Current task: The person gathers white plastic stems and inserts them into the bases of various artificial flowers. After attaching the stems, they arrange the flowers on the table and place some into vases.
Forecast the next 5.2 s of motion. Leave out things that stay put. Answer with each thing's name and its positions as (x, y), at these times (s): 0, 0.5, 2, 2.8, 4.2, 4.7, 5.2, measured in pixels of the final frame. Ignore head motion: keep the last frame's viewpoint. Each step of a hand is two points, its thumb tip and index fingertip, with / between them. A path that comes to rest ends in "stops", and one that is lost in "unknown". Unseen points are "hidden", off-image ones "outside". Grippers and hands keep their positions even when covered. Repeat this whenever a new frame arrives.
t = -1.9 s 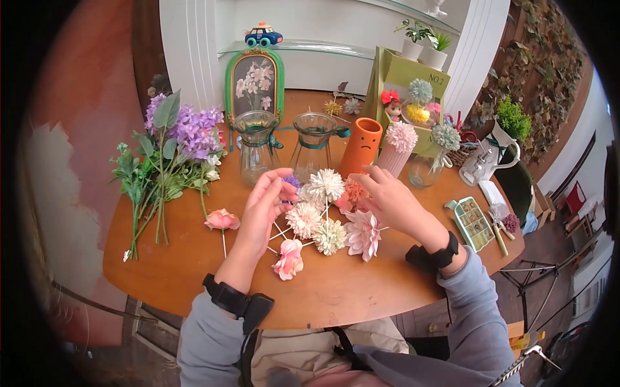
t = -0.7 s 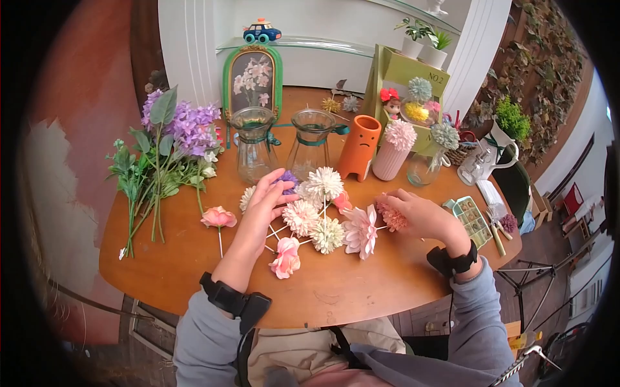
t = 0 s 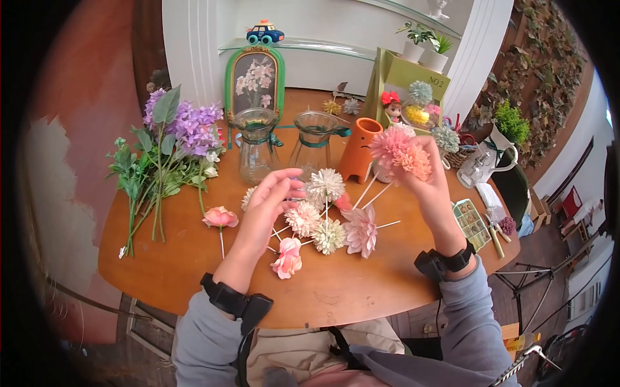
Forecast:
coral pompom flower: (414, 163) (355, 197) (423, 120) hidden hidden hidden hidden
pink pompom flower: (390, 148) (338, 169) (414, 113) (408, 105) (400, 116) (340, 144) (340, 144)
left hand: (287, 180)/(299, 173) (314, 208)/(327, 210) (317, 207)/(331, 200) stops
right hand: (395, 172)/(406, 148) (337, 203)/(352, 169) (421, 122)/(413, 106) (414, 108)/(412, 94) (407, 124)/(401, 106) (401, 117)/(399, 100) (379, 120)/(377, 102)

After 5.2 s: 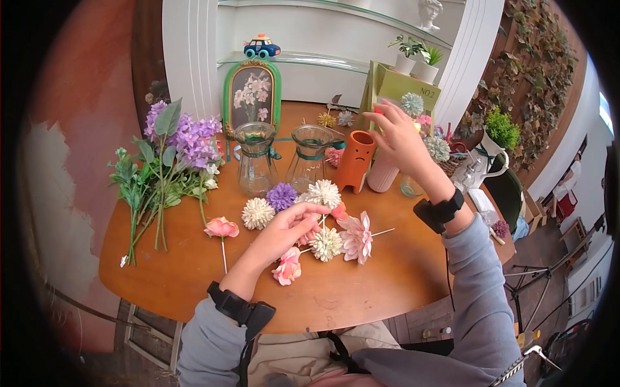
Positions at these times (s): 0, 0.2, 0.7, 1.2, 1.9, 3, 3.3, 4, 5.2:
pink pompom flower: (335, 156) (335, 156) (335, 156) (335, 156) (334, 157) (362, 96) (328, 189) (387, 189) (403, 141)
left hand: (315, 218)/(328, 212) (315, 219)/(327, 212) (317, 219)/(328, 211) (317, 221)/(328, 212) (317, 220)/(328, 212) (309, 202)/(322, 189) (334, 229)/(348, 220) (331, 227)/(342, 217) (329, 227)/(340, 225)
right hand: (372, 133)/(370, 115) (350, 138)/(346, 127) (337, 138)/(337, 137) (335, 144)/(337, 144) (334, 148)/(338, 150) (399, 134)/(384, 104) (370, 227)/(352, 197) (393, 202)/(382, 190) (405, 144)/(397, 131)

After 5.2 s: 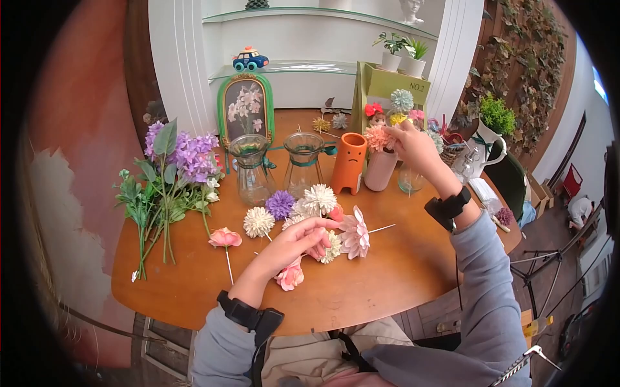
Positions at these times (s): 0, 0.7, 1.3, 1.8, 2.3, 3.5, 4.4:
pink pompom flower: (394, 138) hidden hidden (381, 141) (388, 146) stops
white pompom flower: (320, 199) (320, 199) (320, 199) (320, 199) (321, 197) (299, 187) (341, 225)
right hand: (396, 141)/(388, 129) (399, 121)/(398, 113) (376, 138)/(374, 127) (380, 146)/(379, 129) (349, 237)/(335, 201) (365, 211)/(357, 200) (363, 225)/(355, 205)

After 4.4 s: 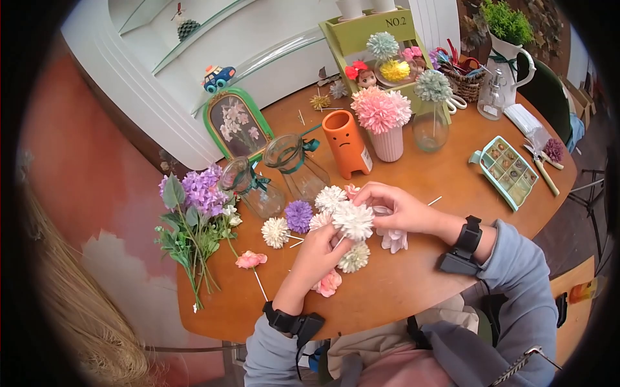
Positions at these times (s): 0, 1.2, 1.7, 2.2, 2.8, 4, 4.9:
white pompom flower: (353, 221) (358, 204) (351, 219) (353, 209) (362, 223) (376, 208) (370, 201)
pale blush pompom flower: (322, 223) (331, 210) (327, 222) (327, 208) (342, 220) (360, 191) (353, 179)
left hand: (347, 236)/(345, 232) (320, 228)/(325, 232) (332, 238)/(337, 236) (325, 228)/(331, 234) (336, 238)/(338, 249) (319, 225)/(323, 218) (316, 223)/(318, 223)
right hand: (367, 223)/(353, 202) (372, 204)/(373, 197) (365, 219)/(363, 214) (367, 208)/(365, 205) (361, 231)/(345, 203) (369, 196)/(362, 184) (372, 194)/(360, 166)

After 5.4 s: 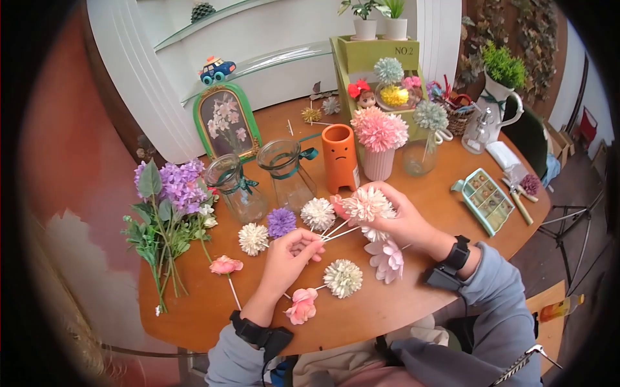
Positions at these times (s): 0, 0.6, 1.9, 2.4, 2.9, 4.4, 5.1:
pink pompom flower: (379, 132) (379, 132) (379, 132) (379, 132) (379, 132) (379, 132) (385, 120)
white pompom flower: (376, 228) (439, 132) hidden (401, 148) hidden (428, 200) (403, 208)
pale blush pompom flower: (368, 206) (424, 119) (383, 125) (389, 134) (380, 136) (391, 140) (391, 140)
left hand: (318, 242)/(319, 241) (311, 236)/(320, 237) (310, 236)/(320, 238) (312, 236)/(320, 239) (312, 236)/(320, 239) (332, 211)/(330, 189) (401, 143)/(392, 100)
right hand: (365, 220)/(360, 193) (421, 135)/(424, 108) (387, 135)/(391, 110) (403, 147)/(399, 129) (395, 146)/(388, 131) (415, 172)/(407, 174) (399, 184)/(388, 187)

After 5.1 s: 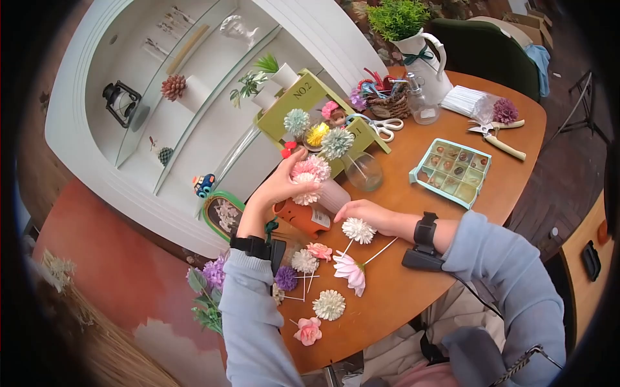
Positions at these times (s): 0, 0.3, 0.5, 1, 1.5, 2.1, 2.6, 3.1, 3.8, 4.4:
pale blush pompom flower: (306, 190) (306, 190) (306, 190) (306, 190) (306, 190) (300, 192) (296, 181) hidden hidden (291, 182)
left hand: (317, 187)/(304, 150) (313, 186)/(314, 149) (303, 161)/(303, 141) (312, 157)/(302, 154) (308, 149)/(310, 141) (301, 189)/(288, 157) (301, 183)/(294, 160) (329, 170)/(310, 149) (329, 170)/(315, 154) (329, 236)/(326, 222)

